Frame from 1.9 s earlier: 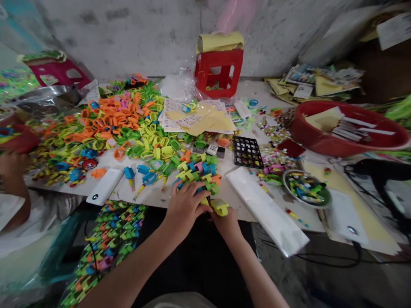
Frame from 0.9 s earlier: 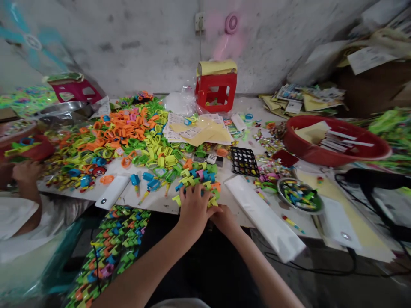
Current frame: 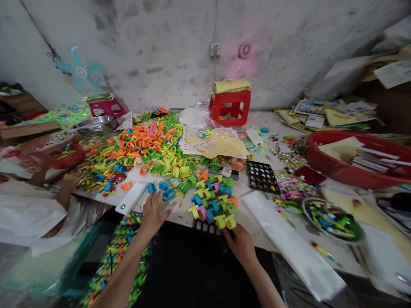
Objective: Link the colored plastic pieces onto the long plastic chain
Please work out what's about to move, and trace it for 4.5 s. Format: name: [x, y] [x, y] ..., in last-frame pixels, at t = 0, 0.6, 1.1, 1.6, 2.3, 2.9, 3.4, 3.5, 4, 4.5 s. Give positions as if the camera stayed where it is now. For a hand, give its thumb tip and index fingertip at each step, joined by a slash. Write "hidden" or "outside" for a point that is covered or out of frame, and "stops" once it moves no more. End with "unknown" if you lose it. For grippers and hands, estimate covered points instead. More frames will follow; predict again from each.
black grid tray of colored plastic pieces: [213, 204] [212, 203] [212, 203] [211, 202] [211, 204] [216, 203] [217, 201] [216, 200] [221, 205] [231, 222]
yellow plastic piece: [230, 222] [229, 219] [228, 217] [228, 218] [229, 220] [228, 220] [229, 220] [229, 218] [239, 224] [256, 252]
blue plastic piece: [169, 195] [166, 190] [167, 190] [163, 191] [181, 218] [191, 216] [191, 212] [192, 212] [199, 222] [206, 248]
left hand: [169, 207]/[161, 191] [162, 199]/[163, 196] [167, 198]/[168, 200] [162, 206]/[164, 199] [195, 225]/[192, 222] [196, 219]/[197, 218] [195, 221]/[195, 217] [183, 212]/[185, 207] [182, 188]/[180, 185] [197, 187]/[193, 188]
right hand: [224, 225]/[223, 228] [221, 226]/[226, 234] [222, 227]/[227, 234] [222, 227]/[227, 235] [223, 226]/[226, 234] [223, 225]/[223, 228] [224, 224]/[224, 228] [224, 223]/[224, 227] [230, 227]/[230, 231] [243, 249]/[239, 249]

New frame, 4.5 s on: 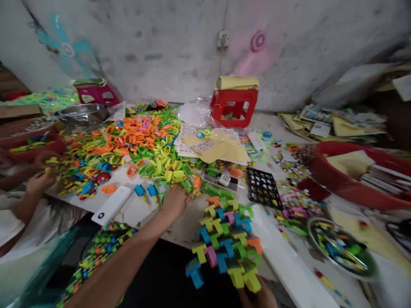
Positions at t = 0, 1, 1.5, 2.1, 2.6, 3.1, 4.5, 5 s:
black grid tray of colored plastic pieces: [226, 241] [215, 216] [218, 216] [217, 214] [215, 212] [215, 212] [210, 213] [210, 211]
yellow plastic piece: [252, 280] [234, 243] [236, 244] [234, 241] [233, 238] [232, 237] [228, 230] [229, 229]
blue plastic piece: [195, 273] [187, 240] [189, 243] [190, 244] [190, 243] [190, 241] [188, 238] [188, 235]
orange plastic piece: [196, 184] [231, 281] [205, 251] [198, 238] [197, 241] [199, 237] stops
left hand: [189, 195]/[185, 195] [190, 267]/[187, 264] [192, 254]/[193, 235] [202, 243]/[200, 237] [203, 245]/[200, 234] [199, 242]/[195, 235] [195, 195]/[199, 184] [191, 182]/[194, 175]
right hand: [237, 275]/[232, 271] [204, 263]/[201, 257] [202, 250]/[196, 246] [202, 244]/[193, 242] [202, 246]/[196, 238] [199, 243]/[196, 234] [236, 194]/[233, 183] unknown

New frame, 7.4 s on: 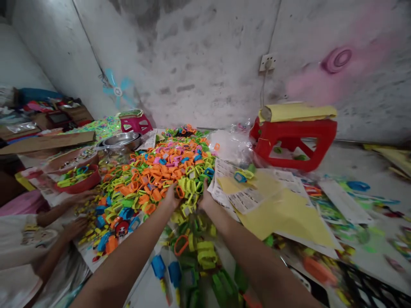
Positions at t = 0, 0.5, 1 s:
pile of colored plastic pieces: [168, 175] [177, 177] [176, 185]
left hand: [178, 181]/[182, 181] [157, 161]/[154, 158] [149, 165]/[155, 171]

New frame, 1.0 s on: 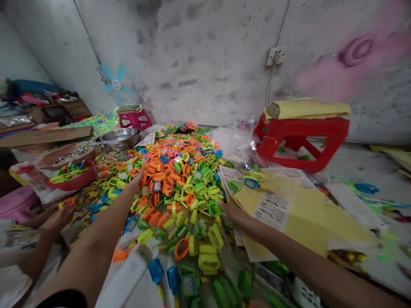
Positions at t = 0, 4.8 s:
pile of colored plastic pieces: [177, 184] [171, 190]
left hand: [148, 162]/[154, 168] [153, 247]/[153, 220]
right hand: [217, 202]/[216, 208] [210, 234]/[204, 224]

